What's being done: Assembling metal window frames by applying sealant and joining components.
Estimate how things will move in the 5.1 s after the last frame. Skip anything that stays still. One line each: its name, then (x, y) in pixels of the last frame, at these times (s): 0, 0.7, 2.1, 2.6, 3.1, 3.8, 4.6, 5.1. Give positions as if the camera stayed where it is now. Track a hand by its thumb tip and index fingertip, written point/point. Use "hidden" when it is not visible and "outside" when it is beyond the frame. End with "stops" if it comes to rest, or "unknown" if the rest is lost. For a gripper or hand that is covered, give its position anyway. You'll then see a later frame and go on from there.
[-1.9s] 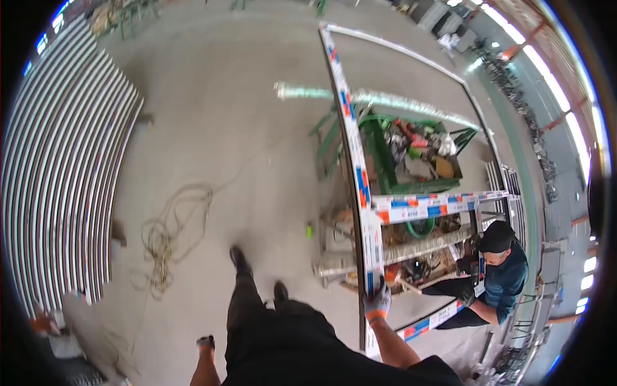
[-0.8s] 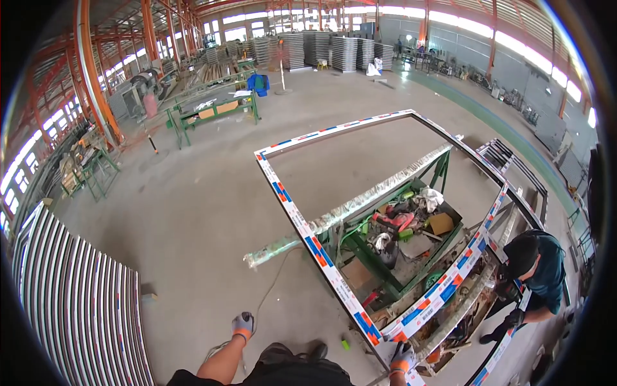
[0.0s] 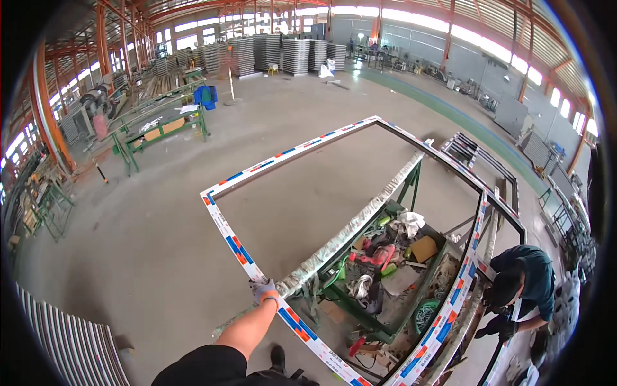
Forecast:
left hand: (273, 278)/(251, 282) (269, 276)/(250, 281) (257, 266)/(242, 274) (256, 265)/(239, 273) (257, 265)/(243, 272) (249, 260)/(244, 264) unknown

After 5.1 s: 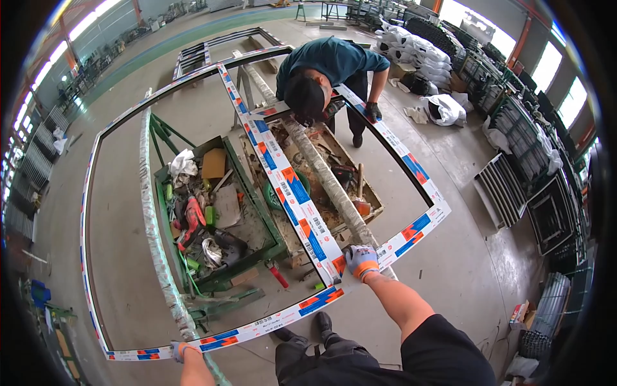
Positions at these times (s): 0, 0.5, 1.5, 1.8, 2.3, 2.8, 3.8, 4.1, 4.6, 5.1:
left hand: (171, 339)/(178, 348) (173, 341)/(178, 352) (171, 341)/(179, 358) (173, 339)/(180, 354) (172, 340)/(180, 357) (172, 342)/(181, 357) (173, 342)/(183, 357) (174, 342)/(184, 357) (180, 349)/(184, 361) (196, 358)/(198, 358)

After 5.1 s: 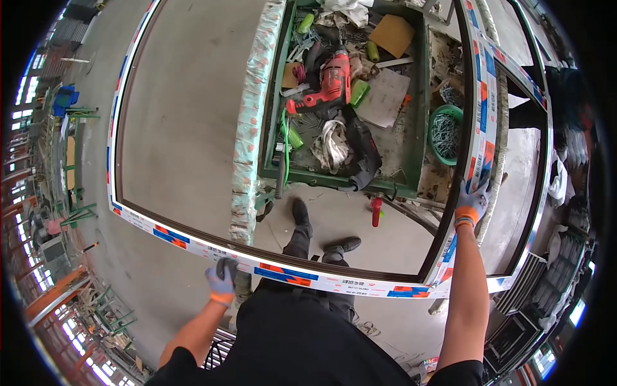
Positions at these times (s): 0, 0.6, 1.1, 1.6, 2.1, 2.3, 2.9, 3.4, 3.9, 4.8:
stained white rag: (332, 145) (332, 145) (340, 144) (333, 126) (330, 100) (316, 129) (335, 152) (328, 148) stops
left hand: (234, 257)/(235, 256) (305, 188)/(290, 162) (326, 170)/(328, 159) (312, 122)/(315, 115) (283, 88)/(292, 90) (283, 102)/(291, 108) (330, 153)/(321, 140) (295, 118)/(288, 99) (275, 93)/(246, 82) (275, 93)/(247, 82)

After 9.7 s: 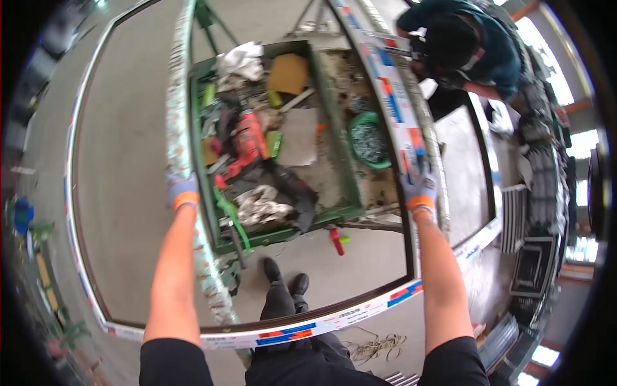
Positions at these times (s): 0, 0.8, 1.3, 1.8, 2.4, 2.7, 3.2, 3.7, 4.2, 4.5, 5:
left hand: (192, 172)/(170, 169) (188, 172)/(162, 169) (192, 173)/(165, 170) (194, 173)/(167, 171) (193, 173)/(167, 171) (194, 173)/(168, 172) (194, 173)/(168, 171) (180, 313)/(178, 315) (296, 367)/(295, 369) (283, 356)/(283, 356) (249, 339)/(235, 338)
right hand: (406, 177)/(425, 160) (402, 177)/(425, 158) (402, 179)/(427, 161) (403, 178)/(427, 161) (402, 179)/(427, 161) (402, 178)/(427, 160) (400, 176)/(426, 155) (395, 173)/(418, 154) (399, 173)/(418, 156) (389, 177)/(409, 154) (397, 240)/(408, 215)

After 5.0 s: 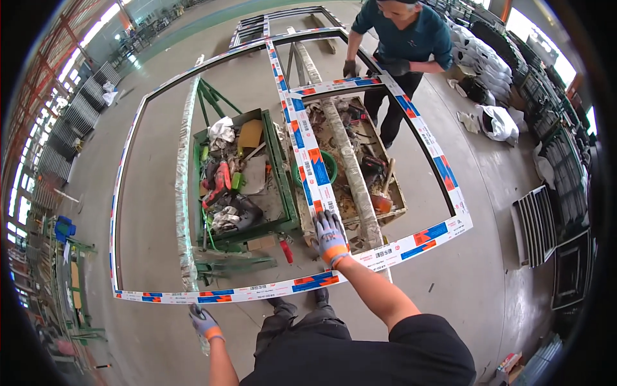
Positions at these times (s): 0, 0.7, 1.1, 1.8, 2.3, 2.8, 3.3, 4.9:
left hand: (203, 309)/(194, 307) (212, 285)/(204, 282) (206, 285)/(199, 283) (209, 283)/(201, 281) (208, 282)/(202, 280) (211, 286)/(205, 281) (214, 286)/(210, 280) (215, 289)/(210, 283)
right hand: (313, 239)/(317, 216) (265, 251)/(278, 242) (306, 296)/(313, 298) (309, 355)/(308, 341) (267, 368)/(250, 345) (359, 256)/(368, 245) (370, 245)/(374, 237) (370, 245)/(373, 245)

